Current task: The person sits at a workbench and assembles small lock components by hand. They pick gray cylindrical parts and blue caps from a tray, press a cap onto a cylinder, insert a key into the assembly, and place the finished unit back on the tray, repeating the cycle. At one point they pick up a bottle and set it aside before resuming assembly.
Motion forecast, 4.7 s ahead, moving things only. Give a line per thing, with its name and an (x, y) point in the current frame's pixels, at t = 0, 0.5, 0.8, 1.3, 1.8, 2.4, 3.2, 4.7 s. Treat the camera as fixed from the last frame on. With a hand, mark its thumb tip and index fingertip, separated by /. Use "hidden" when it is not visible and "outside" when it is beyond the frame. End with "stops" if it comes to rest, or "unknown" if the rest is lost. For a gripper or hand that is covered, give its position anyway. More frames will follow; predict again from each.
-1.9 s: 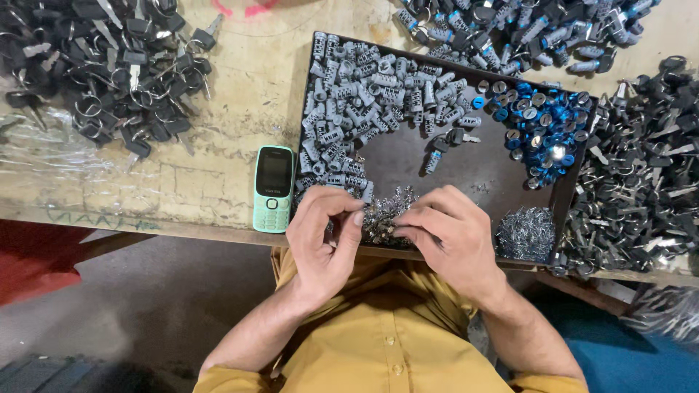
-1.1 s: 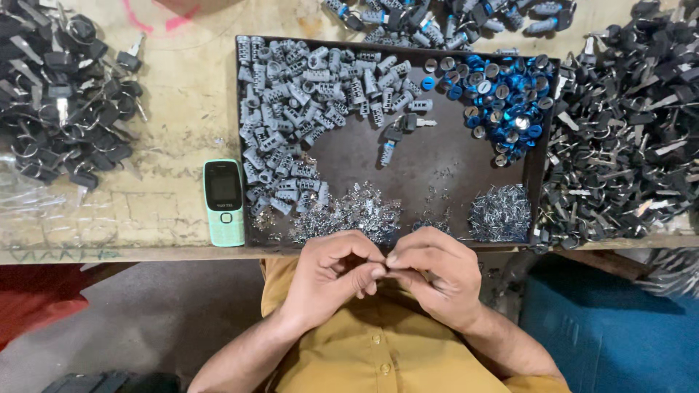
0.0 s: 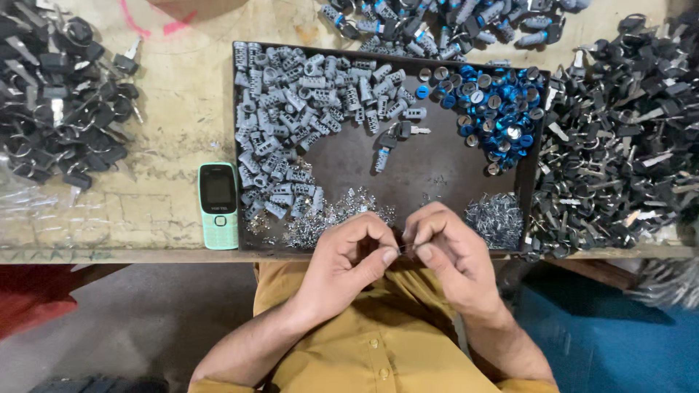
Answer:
tiny metal shutter piece: (400, 252) (393, 266) (392, 265) hidden hidden (385, 257) (403, 259) hidden
left hand: (391, 255)/(387, 254) (385, 264)/(382, 263) (382, 269)/(376, 263) (375, 250)/(373, 252) (376, 254)/(372, 258) (377, 253)/(377, 259) (399, 260)/(394, 262) (338, 243)/(338, 246)
right hand: (422, 247)/(421, 244) (400, 267)/(400, 261) (398, 270)/(399, 259) (485, 227)/(487, 210) (530, 223)/(531, 226) (388, 258)/(397, 255) (403, 258)/(415, 259) (409, 157)/(415, 134)

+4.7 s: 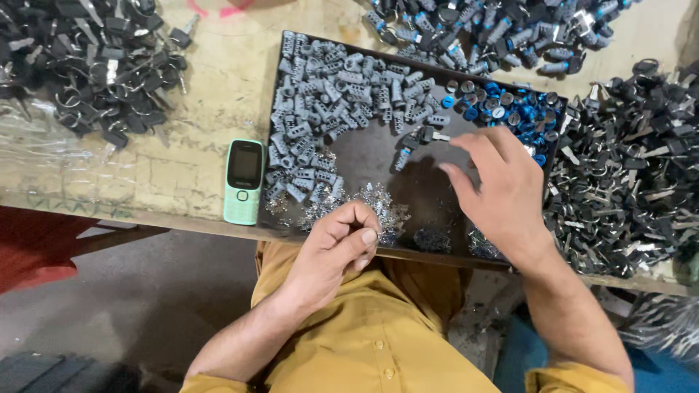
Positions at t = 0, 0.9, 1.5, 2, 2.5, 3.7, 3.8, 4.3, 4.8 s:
gray slotted lock cylinder: hidden hidden (371, 215) (379, 232) (375, 242) (344, 225) (350, 227) (379, 236) (373, 232)
blue lock cap: hidden hidden hidden hidden hidden (462, 146) (452, 177) (390, 236) (385, 232)
tiny metal shutter piece: hidden hidden (357, 211) (369, 232) hidden hidden hidden hidden hidden
left hand: (373, 235)/(372, 238) (323, 213)/(319, 218) (350, 210)/(351, 216) (363, 232)/(359, 233) (368, 245)/(352, 241) (346, 226)/(348, 217) (353, 230)/(354, 219) (379, 245)/(377, 238) (375, 240)/(369, 234)
right hand: (446, 164)/(457, 144) (328, 113)/(321, 98) (373, 213)/(369, 197) (382, 231)/(385, 217) (380, 235)/(379, 226) (463, 152)/(467, 142) (458, 178)/(460, 168) (398, 241)/(393, 223) (392, 241)/(393, 228)

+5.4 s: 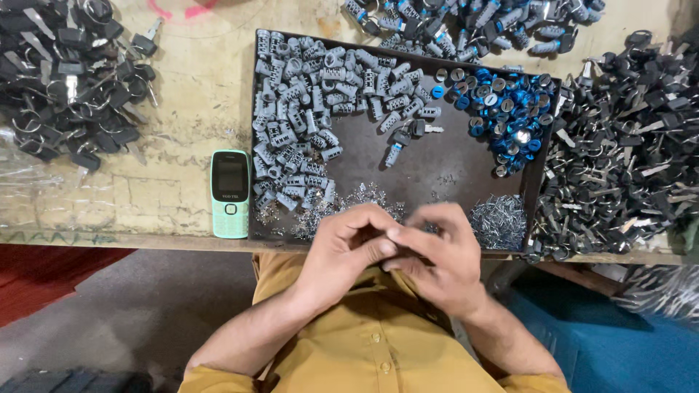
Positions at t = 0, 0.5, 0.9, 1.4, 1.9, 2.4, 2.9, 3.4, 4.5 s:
black keys on a ring with a lock cylinder attached: (408, 134) (396, 151) (393, 256) (416, 256) (400, 253) (389, 245) (381, 240) hidden hidden
gray slotted lock cylinder: (386, 240) (347, 222) (366, 225) (364, 235) (362, 247) (356, 238) hidden hidden hidden
blue lock cap: (380, 233) (353, 221) (374, 226) (372, 236) (369, 247) (362, 238) hidden hidden hidden
left hand: (396, 243)/(395, 234) (349, 225)/(359, 218) (369, 230)/(377, 212) (377, 275)/(395, 255) (349, 246)/(369, 234) (347, 236)/(361, 223) (355, 240)/(366, 225) (322, 227)/(314, 206) (357, 231)/(351, 225)
right hand: (384, 261)/(397, 225) (410, 150)/(410, 134) (398, 241)/(397, 231) (415, 243)/(442, 212) (404, 248)/(421, 247) (401, 238)/(415, 236) (382, 232)/(400, 232) (465, 165)/(477, 131) (387, 209)/(382, 195)

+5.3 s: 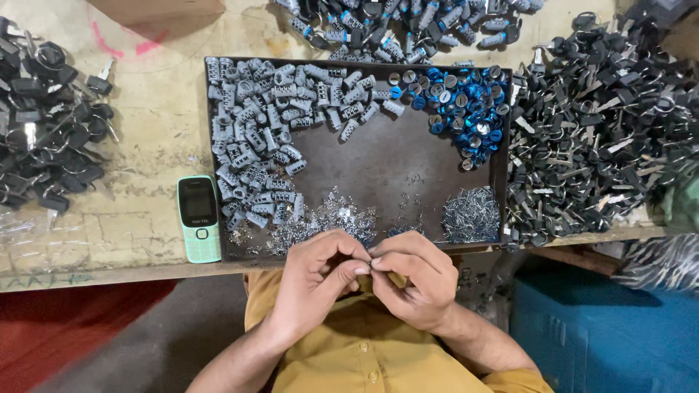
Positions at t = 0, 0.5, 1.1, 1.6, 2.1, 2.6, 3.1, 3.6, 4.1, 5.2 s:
tiny metal shutter piece: (370, 263) hidden hidden (382, 247) (381, 250) (381, 246) (378, 228) (381, 237) (395, 253) (364, 240)
left hand: (367, 263)/(364, 263) (349, 241)/(342, 243) (349, 243)/(341, 245) (373, 249)/(372, 249) (373, 251)/(369, 250) (374, 247)/(369, 245) (372, 232)/(371, 233) (377, 243)/(375, 243) (390, 252)/(389, 256) (359, 241)/(353, 246)
right hand: (372, 263)/(380, 257) (431, 190)/(436, 182) (437, 186)/(441, 181) (392, 250)/(392, 244) (393, 254)/(392, 251) (388, 249)/(388, 246) (465, 224)/(467, 208) (501, 226)/(499, 214) (410, 259)/(417, 254) (371, 237)/(378, 226)

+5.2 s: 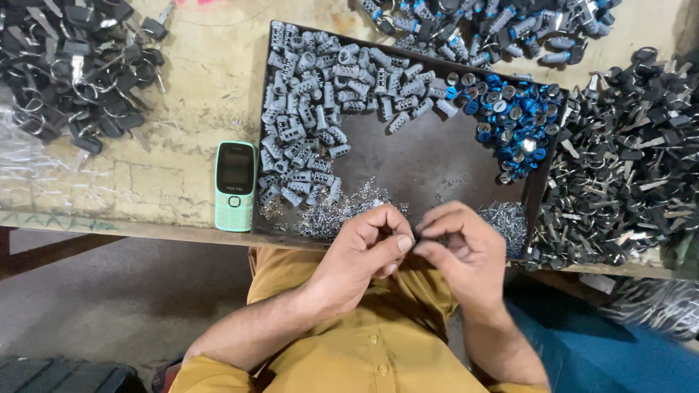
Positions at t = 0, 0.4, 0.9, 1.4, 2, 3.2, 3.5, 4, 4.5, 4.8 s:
gray slotted lock cylinder: hidden hidden (368, 216) (401, 240) (402, 249) (363, 227) (406, 231) (405, 240) (387, 235) (391, 232)
blue lock cap: hidden hidden hidden hidden hidden (485, 123) (415, 230) (416, 239) (393, 235) (396, 232)
tiny metal shutter piece: (414, 241) (389, 232) (356, 219) (390, 239) hidden hidden hidden hidden hidden hidden
left hand: (408, 241)/(401, 245) (343, 230)/(339, 234) (350, 218)/(346, 222) (386, 240)/(377, 243) (396, 249)/(379, 248) (363, 226)/(366, 215) (402, 242)/(400, 232) (399, 244)/(399, 238) (396, 244)/(390, 198) (413, 251)/(419, 241)
right hand: (418, 239)/(429, 229) (327, 155)/(317, 140) (371, 219)/(365, 198) (401, 240)/(401, 225) (410, 247)/(405, 231) (485, 123)/(495, 119) (418, 241)/(420, 216) (416, 247)/(420, 234) (396, 278)/(402, 236) (402, 252)/(422, 235)

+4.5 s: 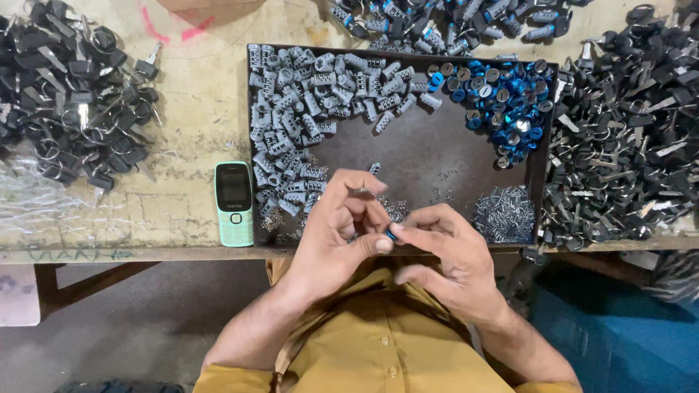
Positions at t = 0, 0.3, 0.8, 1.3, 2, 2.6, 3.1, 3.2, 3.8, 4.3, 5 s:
gray slotted lock cylinder: (384, 234) (389, 230) (396, 225) (397, 243) (391, 251) hidden hidden hidden hidden hidden hidden
blue lock cap: (391, 234) (395, 230) (401, 225) (401, 242) (396, 250) (397, 252) (398, 255) (399, 258) (387, 267) (383, 257) hidden
black-headed keys on a ring: (531, 254) (531, 254) (531, 254) (644, 232) (442, 251) (403, 261) (408, 275) (411, 278) (413, 269) (410, 262) (409, 257)
left hand: (395, 242)/(383, 197) (415, 247)/(420, 237) (400, 230)/(400, 219) (400, 248)/(401, 237) (396, 252)/(397, 239) (378, 269)/(389, 235) (375, 284)/(397, 251) (374, 286)/(399, 257) (372, 269)/(390, 254) (373, 261)/(388, 244) (373, 260)/(385, 242)
right hand: (400, 277)/(401, 233) (405, 249)/(420, 230) (543, 269)/(579, 248) (651, 242)/(670, 231) (445, 260)/(439, 256) (385, 262)/(382, 244) (410, 287)/(425, 281) (413, 289)/(436, 285) (410, 283)/(436, 278) (403, 271)/(429, 267) (404, 269)/(429, 261)

